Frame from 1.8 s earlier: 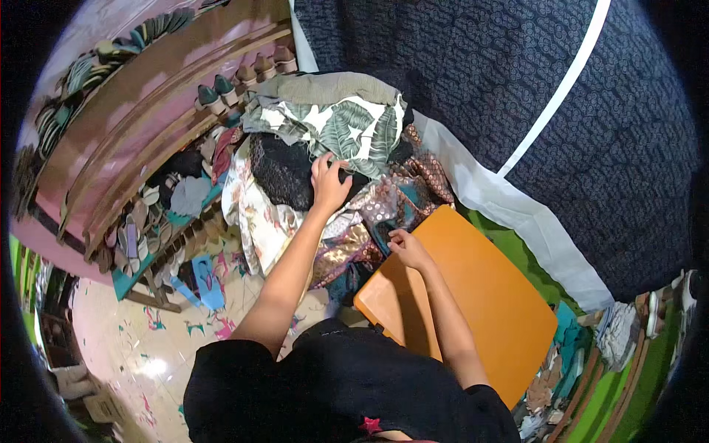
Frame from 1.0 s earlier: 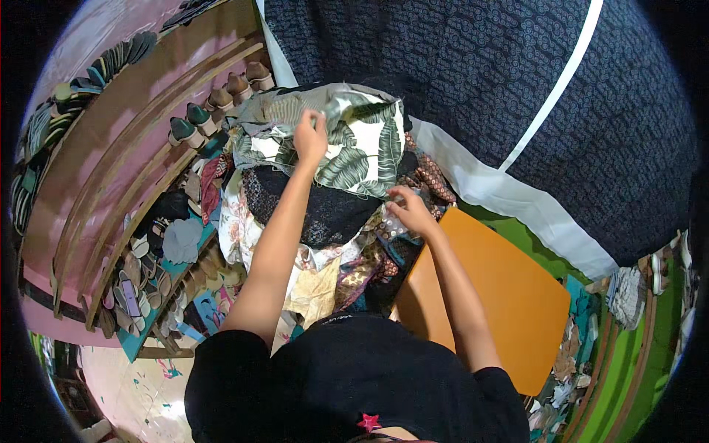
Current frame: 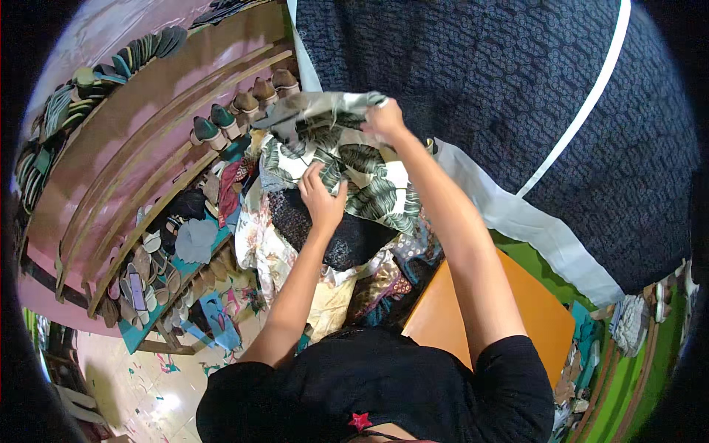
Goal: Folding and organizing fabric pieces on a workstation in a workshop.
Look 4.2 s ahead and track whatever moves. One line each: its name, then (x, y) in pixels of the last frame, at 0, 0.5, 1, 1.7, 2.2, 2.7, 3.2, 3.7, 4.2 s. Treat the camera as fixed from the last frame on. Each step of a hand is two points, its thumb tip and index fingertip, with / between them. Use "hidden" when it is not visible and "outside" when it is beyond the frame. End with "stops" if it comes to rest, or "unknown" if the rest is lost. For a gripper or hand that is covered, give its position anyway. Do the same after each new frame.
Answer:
leaf-print fabric with cream backing: (352, 166) (349, 142) (392, 141) (375, 197) (328, 181) (335, 166) (454, 147) (524, 260) (483, 307)
gray striped fabric: (288, 114) (294, 74) (369, 63) (391, 137) (396, 145) (395, 149) (422, 130) (546, 200) (514, 278)
left hand: (345, 183)/(323, 166) (346, 201)/(303, 181) (319, 183)/(296, 176) (328, 182)/(298, 174) (314, 203)/(290, 196) (321, 196)/(304, 185) (349, 181)/(327, 156) (348, 176)/(324, 154) (470, 304)/(470, 280)
right hand: (367, 114)/(365, 102) (433, 44)/(432, 26) (558, 55)/(550, 46) (447, 218)/(438, 188) (331, 178)/(358, 140) (342, 175)/(351, 157) (474, 117)/(469, 119) (572, 226)/(567, 225) (511, 320)/(509, 321)

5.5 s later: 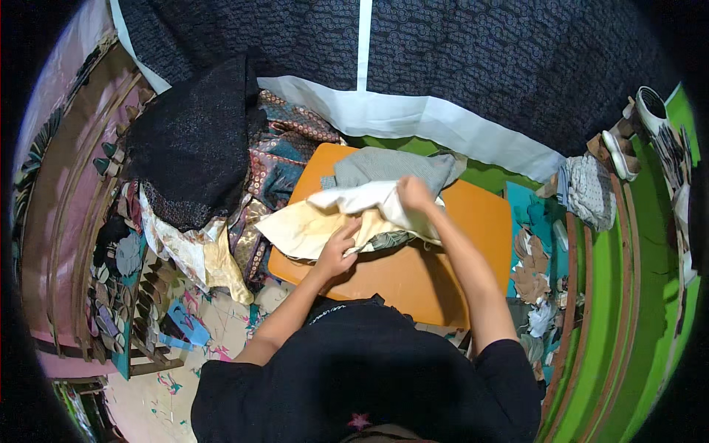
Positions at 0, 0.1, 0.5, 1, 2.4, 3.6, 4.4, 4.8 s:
leaf-print fabric with cream backing: (349, 219) (371, 213) (369, 194) (380, 220) (379, 236) (417, 213) (407, 227) (396, 221)
gray striped fabric: (393, 169) (358, 160) (463, 64) (483, 243) (483, 243) hidden hidden (478, 257)
left hand: (354, 254)/(352, 249) (353, 258)/(356, 253) (353, 279)/(351, 275) (358, 243)/(354, 242) (357, 211)/(344, 215) (376, 140)/(371, 139) (341, 254)/(340, 226) (388, 213)/(384, 205)
right hand: (402, 182)/(404, 185) (428, 133)/(428, 140) (477, 78)/(481, 78) (441, 220)/(464, 207) (456, 283)/(454, 273) (577, 203)/(579, 204) (546, 252)/(546, 263) (451, 240)/(450, 232)

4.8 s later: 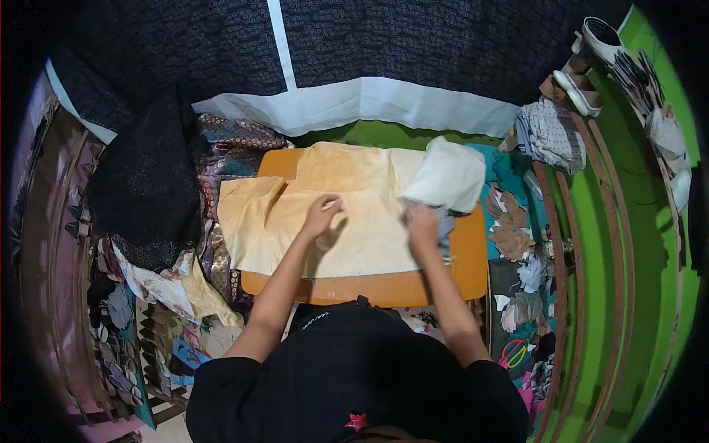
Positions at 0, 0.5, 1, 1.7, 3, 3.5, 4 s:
leaf-print fabric with cream backing: (354, 210) (345, 210) (338, 206) (308, 212) (327, 219) (312, 217) (311, 237)
gray striped fabric: (445, 227) (418, 254) (413, 194) (375, 203) (448, 207) (467, 146) (270, 175)
left hand: (340, 206)/(336, 198) (404, 238)/(403, 224) (310, 185)/(312, 186) (272, 214)/(272, 216) (249, 230)/(223, 234) (365, 208)/(356, 164) (267, 157)/(268, 157)
right hand: (413, 216)/(409, 208) (367, 264)/(367, 254) (388, 248)/(402, 240) (395, 192)/(403, 195) (474, 179)/(473, 169) (456, 128)/(448, 120) (312, 151)/(310, 143)

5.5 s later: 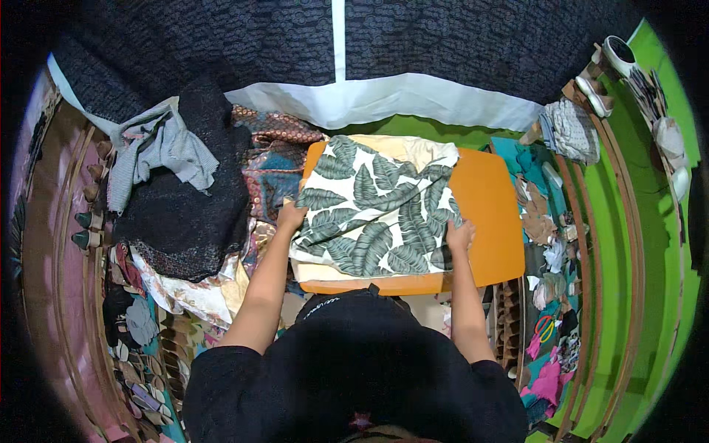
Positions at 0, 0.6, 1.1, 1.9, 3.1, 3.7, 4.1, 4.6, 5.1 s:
leaf-print fabric with cream backing: (374, 210) (412, 212) (408, 214) (394, 218) (412, 211) (414, 212) (401, 210) (388, 217) (392, 218)
left hand: (307, 210)/(297, 208) (351, 200)/(342, 198) (324, 189)/(313, 196) (391, 156)/(379, 145) (449, 180)/(437, 164) (442, 207)/(432, 190) (351, 222)/(341, 226) (288, 236)/(279, 235) (295, 244)/(286, 244)
right hand: (449, 221)/(464, 219) (490, 220)/(495, 221) (489, 226)/(495, 226) (483, 210)/(485, 208) (489, 235)/(491, 236) (511, 218)/(515, 218) (461, 219)/(469, 210) (464, 224)/(477, 220) (492, 239)/(498, 241)

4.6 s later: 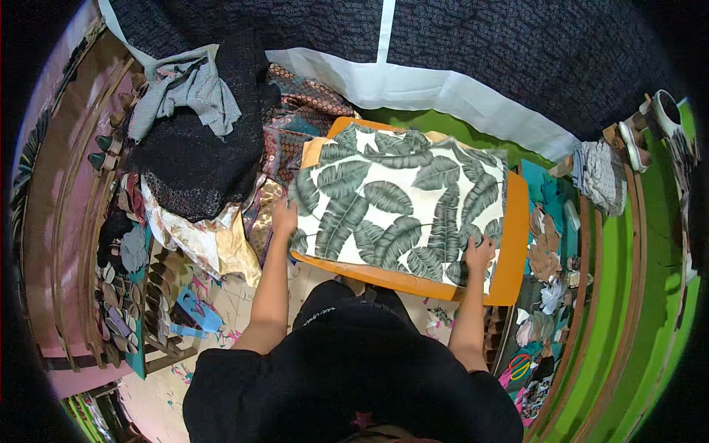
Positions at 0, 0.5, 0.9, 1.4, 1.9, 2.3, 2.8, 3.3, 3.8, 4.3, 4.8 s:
leaf-print fabric with cream backing: (399, 208) (402, 211) (426, 216) (419, 216) (433, 215) (428, 213) (446, 220) (401, 182) (395, 195) (414, 200) (411, 201)
left hand: (295, 199)/(288, 196) (300, 209)/(293, 207) (359, 216)/(354, 216) (350, 225)/(343, 221) (376, 241)/(370, 234) (392, 238)/(384, 231) (425, 231)/(423, 220) (320, 201)/(315, 198) (311, 221)/(312, 221) (314, 227)/(308, 227) (296, 209)/(295, 205)
right hand: (471, 238)/(485, 238) (495, 261)/(500, 265) (524, 264)/(532, 268) (435, 187)/(451, 177) (474, 214)/(488, 207) (412, 174)/(399, 160) (480, 135)/(481, 132) (381, 87)/(381, 80) (359, 117)/(359, 101) (480, 234)/(495, 231) (505, 276)/(513, 286)

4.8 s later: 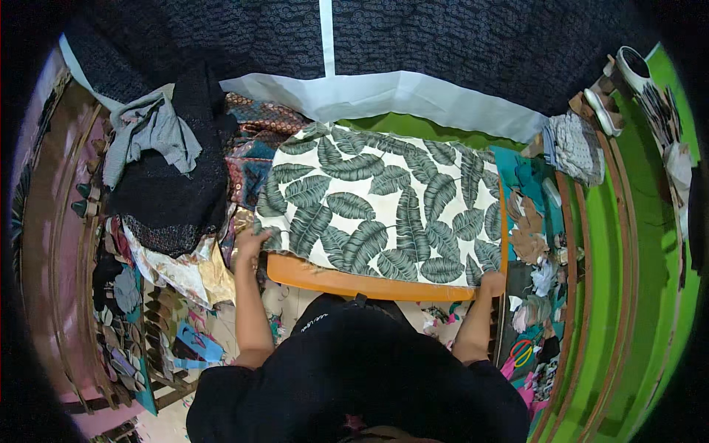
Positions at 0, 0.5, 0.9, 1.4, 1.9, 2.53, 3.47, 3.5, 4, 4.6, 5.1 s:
leaf-print fabric with cream backing: (382, 208) (392, 187) (395, 65) (369, 209) (369, 203) (352, 210) (335, 224) (334, 225) (329, 212) (314, 176) (322, 182)
left hand: (269, 233)/(268, 229) (272, 145)/(275, 142) (208, 92)/(213, 87) (247, 228)/(246, 226) (235, 174)/(249, 166) (301, 221)/(318, 222) (269, 261)/(276, 256) (270, 261)/(277, 256) (270, 182)/(272, 171) (209, 111)/(224, 80) (233, 179)/(251, 152)
right hand: (492, 268)/(502, 276) (513, 186)/(504, 184) (566, 162)/(556, 153) (489, 259)/(489, 257) (504, 214)/(490, 207) (404, 296)/(407, 301) (413, 234)/(428, 209) (414, 236)/(431, 214) (405, 142)/(402, 148) (454, 163)/(411, 167) (458, 171)/(404, 151)

